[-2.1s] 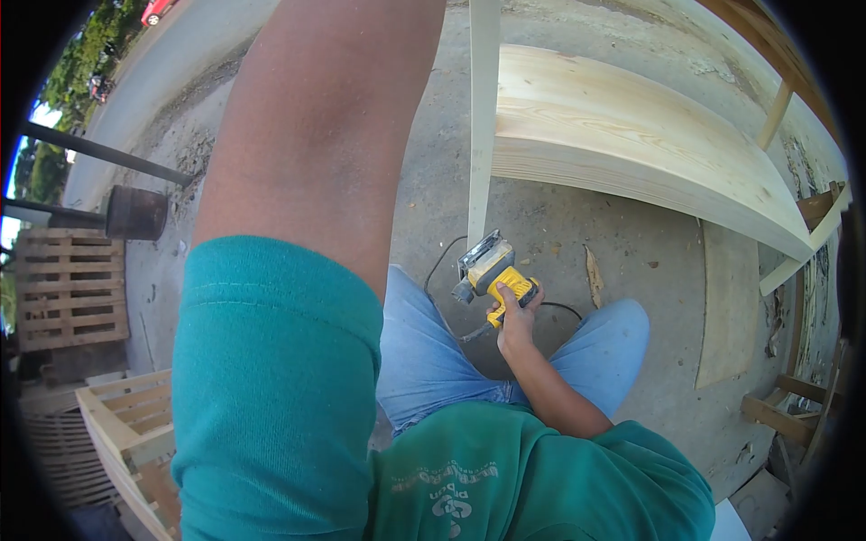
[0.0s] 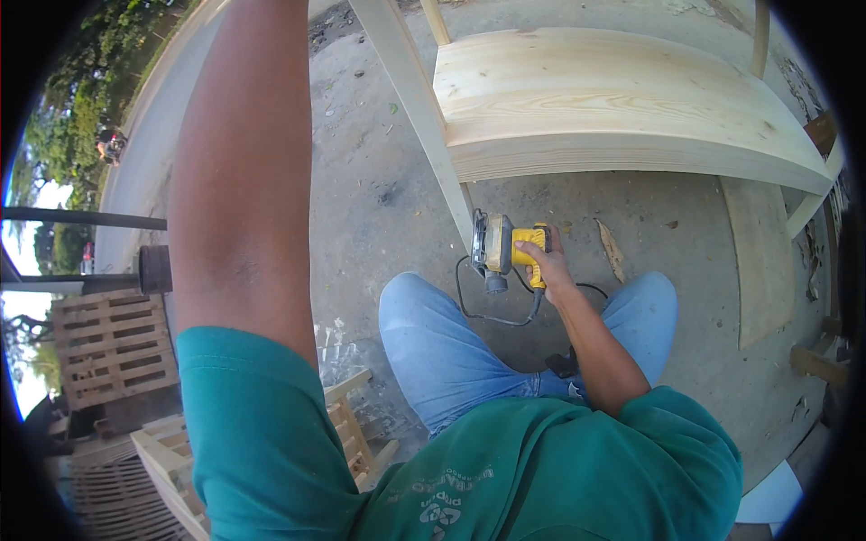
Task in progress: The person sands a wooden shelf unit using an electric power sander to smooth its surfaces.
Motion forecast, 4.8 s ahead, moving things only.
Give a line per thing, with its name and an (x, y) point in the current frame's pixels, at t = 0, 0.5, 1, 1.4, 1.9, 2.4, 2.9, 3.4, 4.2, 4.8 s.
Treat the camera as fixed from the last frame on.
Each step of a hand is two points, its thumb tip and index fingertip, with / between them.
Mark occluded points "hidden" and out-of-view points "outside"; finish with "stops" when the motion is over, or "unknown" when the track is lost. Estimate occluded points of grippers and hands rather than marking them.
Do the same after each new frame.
yellow and black electric sander: hidden hidden (441, 219) (644, 189) (790, 196) (736, 492) outside outside (631, 489) (224, 415)

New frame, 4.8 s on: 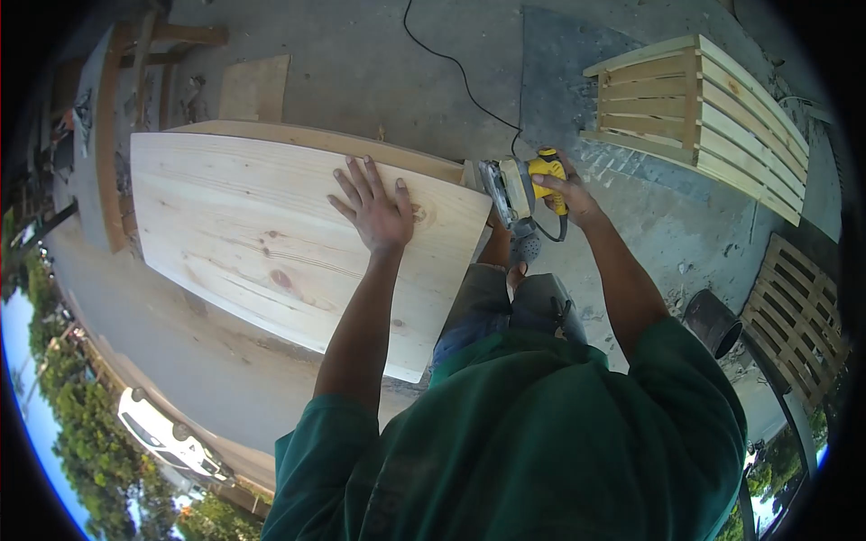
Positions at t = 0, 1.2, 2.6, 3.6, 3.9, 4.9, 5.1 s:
yellow and black electric sander: (524, 191) (475, 321) (442, 379) (479, 293) (441, 398) (476, 319) (460, 359)
right hand: (535, 176)/(538, 149) (478, 333)/(500, 303) (448, 384)/(467, 361) (487, 309)/(511, 278) (437, 406)/(464, 393) (475, 328)/(516, 306) (459, 365)/(493, 348)

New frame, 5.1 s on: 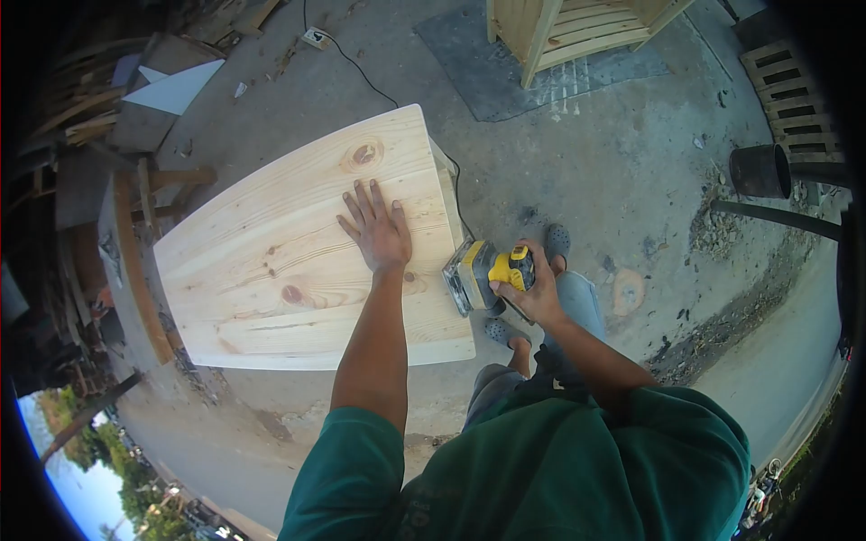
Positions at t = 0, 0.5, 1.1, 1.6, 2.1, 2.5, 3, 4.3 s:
yellow and black electric sander: (489, 275) (451, 114) (451, 122) (456, 132) (462, 147) (453, 123) (478, 234) (498, 317)
left hand: (396, 203)/(371, 181) (394, 201)/(371, 179) (398, 120)/(372, 109) (399, 120)/(375, 109) stops
right hand: (492, 283)/(517, 241) (455, 108)/(470, 92) (455, 126)/(471, 110) (456, 138)/(473, 118) (464, 158)/(479, 134) (456, 128)/(473, 110) (483, 238)/(496, 211) (500, 328)/(513, 300)

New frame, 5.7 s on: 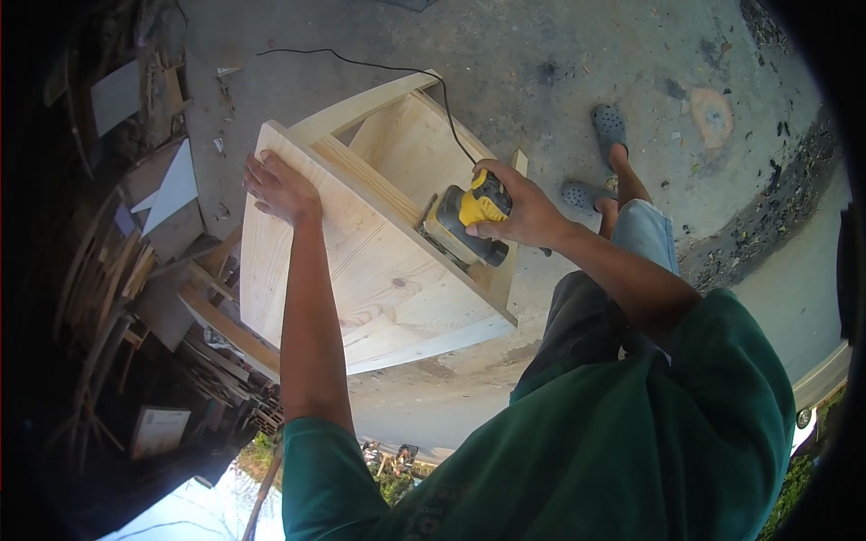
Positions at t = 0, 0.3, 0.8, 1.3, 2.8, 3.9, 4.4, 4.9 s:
yellow and black electric sander: (467, 219) (341, 117) (418, 171) (391, 140) (405, 138) (339, 110) (516, 260) (578, 187)
right hand: (471, 234)/(476, 171) (336, 124)/(354, 60) (419, 173)/(425, 118) (379, 111)/(389, 130) (394, 115)/(398, 127) (336, 108)/(355, 54) (522, 268)/(531, 220) (593, 196)/(580, 154)

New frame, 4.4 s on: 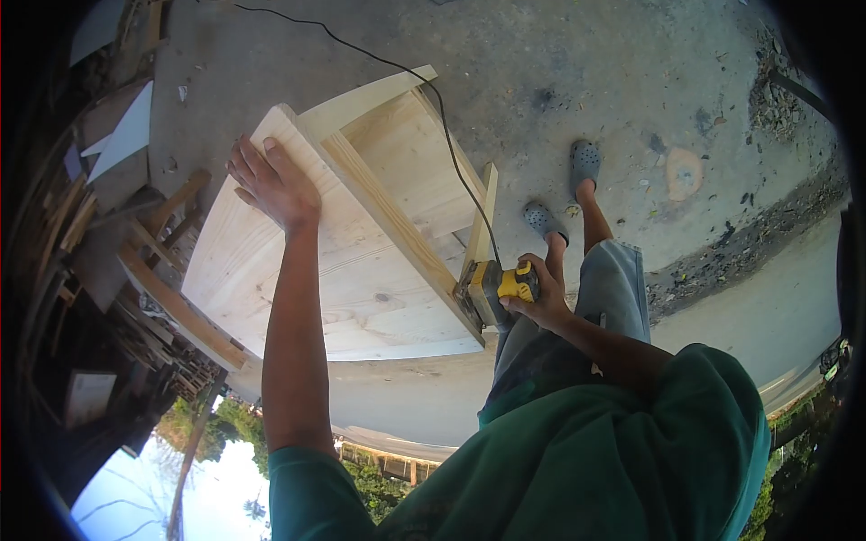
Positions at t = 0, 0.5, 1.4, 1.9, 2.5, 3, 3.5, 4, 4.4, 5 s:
yellow and black electric sander: (497, 291) (555, 225) (683, 269) (517, 271) (503, 248) (503, 257) (505, 304) (492, 253) (471, 254) (461, 231)
right hand: (501, 299)/(517, 257) (567, 236)/(566, 197) (686, 281)/(698, 247) (524, 288)/(541, 251) (511, 257)/(519, 220) (507, 261)/(523, 226) (511, 313)/(527, 274) (496, 249)/(515, 214) (448, 253)/(452, 212) (443, 232)/(435, 200)

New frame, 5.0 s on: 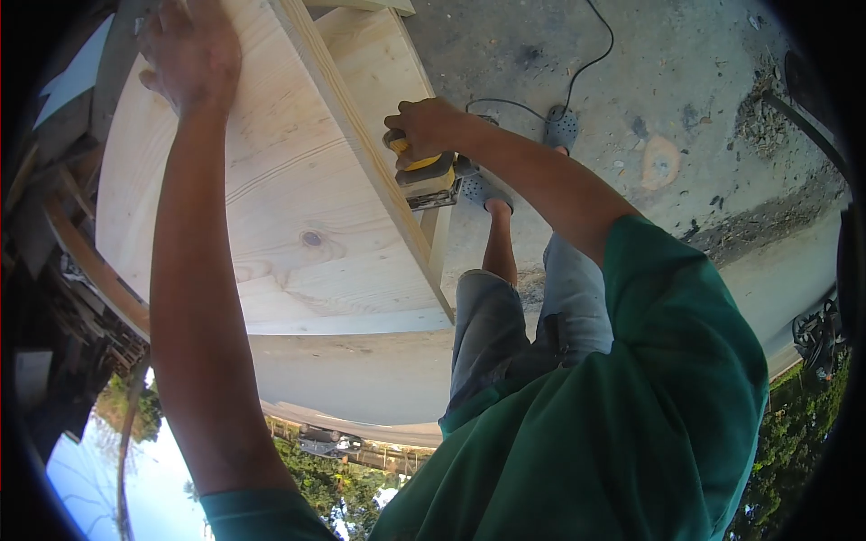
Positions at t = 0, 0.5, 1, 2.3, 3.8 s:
yellow and black electric sander: (425, 170) (427, 149) (422, 198) (433, 149) (474, 187)
right hand: (403, 168)/(396, 129) (406, 145)/(403, 118) (394, 182)/(383, 160) (412, 143)/(407, 114) (483, 173)/(508, 156)

